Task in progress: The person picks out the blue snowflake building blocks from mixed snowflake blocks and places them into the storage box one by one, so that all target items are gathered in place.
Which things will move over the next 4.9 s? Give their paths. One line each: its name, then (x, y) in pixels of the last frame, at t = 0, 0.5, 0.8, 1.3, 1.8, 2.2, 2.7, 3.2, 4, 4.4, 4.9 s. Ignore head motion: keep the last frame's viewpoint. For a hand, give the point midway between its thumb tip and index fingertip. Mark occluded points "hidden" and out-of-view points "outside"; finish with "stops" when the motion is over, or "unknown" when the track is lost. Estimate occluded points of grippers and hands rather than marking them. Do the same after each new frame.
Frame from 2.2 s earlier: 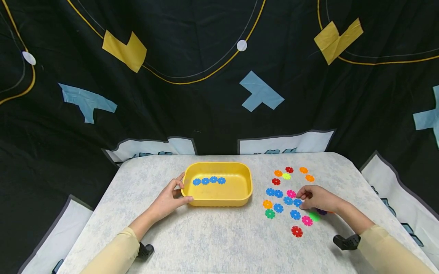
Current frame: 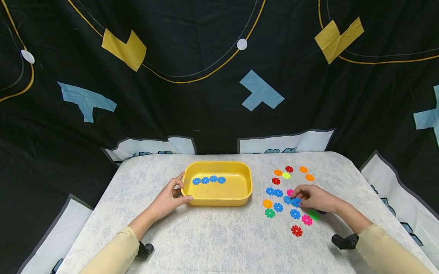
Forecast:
blue snowflake block: (296, 202) (296, 196) (295, 189) (287, 178) (275, 170) (268, 166) (257, 168) (245, 168) (230, 168) (226, 172) (224, 180)
right hand: (288, 200) (290, 193) (288, 187) (281, 174) (269, 166) (263, 163) (252, 164) (239, 165) (225, 166) (221, 170) (220, 177)

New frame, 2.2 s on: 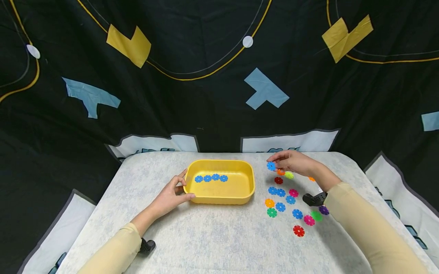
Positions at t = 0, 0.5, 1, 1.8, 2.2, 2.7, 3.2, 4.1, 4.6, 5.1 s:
blue snowflake block: (272, 166) (260, 167) (248, 167) (233, 167) (229, 171) (227, 178) (231, 179) stops
right hand: (266, 162) (255, 163) (242, 164) (228, 165) (224, 169) (223, 176) (227, 177) (229, 175) (228, 172) (230, 170)

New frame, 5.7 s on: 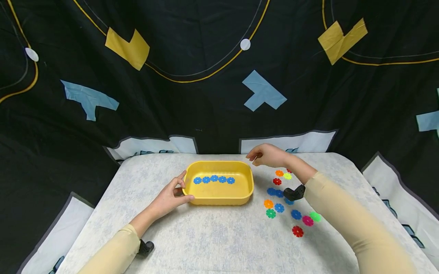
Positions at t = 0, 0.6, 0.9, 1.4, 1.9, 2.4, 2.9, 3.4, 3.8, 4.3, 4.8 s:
right hand: (245, 161) (261, 162) (266, 167) (270, 177) (268, 184) (267, 188) (266, 189) stops

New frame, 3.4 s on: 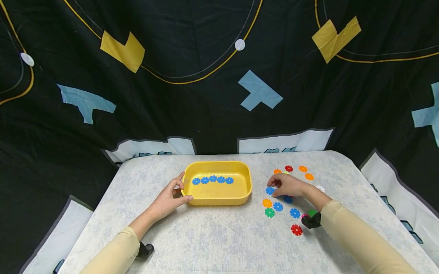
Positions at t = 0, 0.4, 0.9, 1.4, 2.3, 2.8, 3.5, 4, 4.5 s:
blue snowflake block: (270, 191) (270, 191) (269, 191) (269, 192) (267, 192) (268, 189) (270, 181) (268, 172) (260, 165)
right hand: (264, 190) (264, 190) (264, 190) (263, 191) (261, 191) (263, 186) (265, 178) (263, 170) (255, 163)

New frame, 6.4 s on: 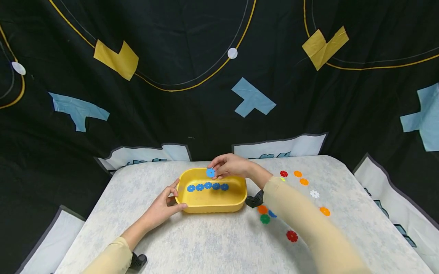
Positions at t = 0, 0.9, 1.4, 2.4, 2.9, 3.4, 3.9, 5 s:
blue snowflake block: (211, 173) (193, 183) (192, 191) (190, 196) stops
right hand: (207, 170) (189, 181) (188, 188) (186, 193) (188, 190) (197, 178) (220, 167) (266, 188)

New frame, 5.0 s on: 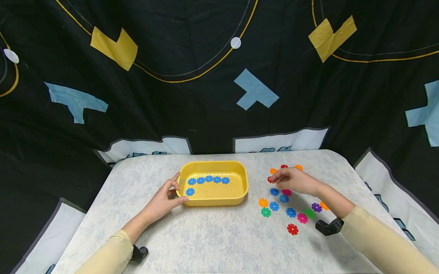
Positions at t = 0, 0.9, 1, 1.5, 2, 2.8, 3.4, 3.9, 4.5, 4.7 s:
right hand: (267, 183) (269, 187) (269, 187) (268, 189) stops

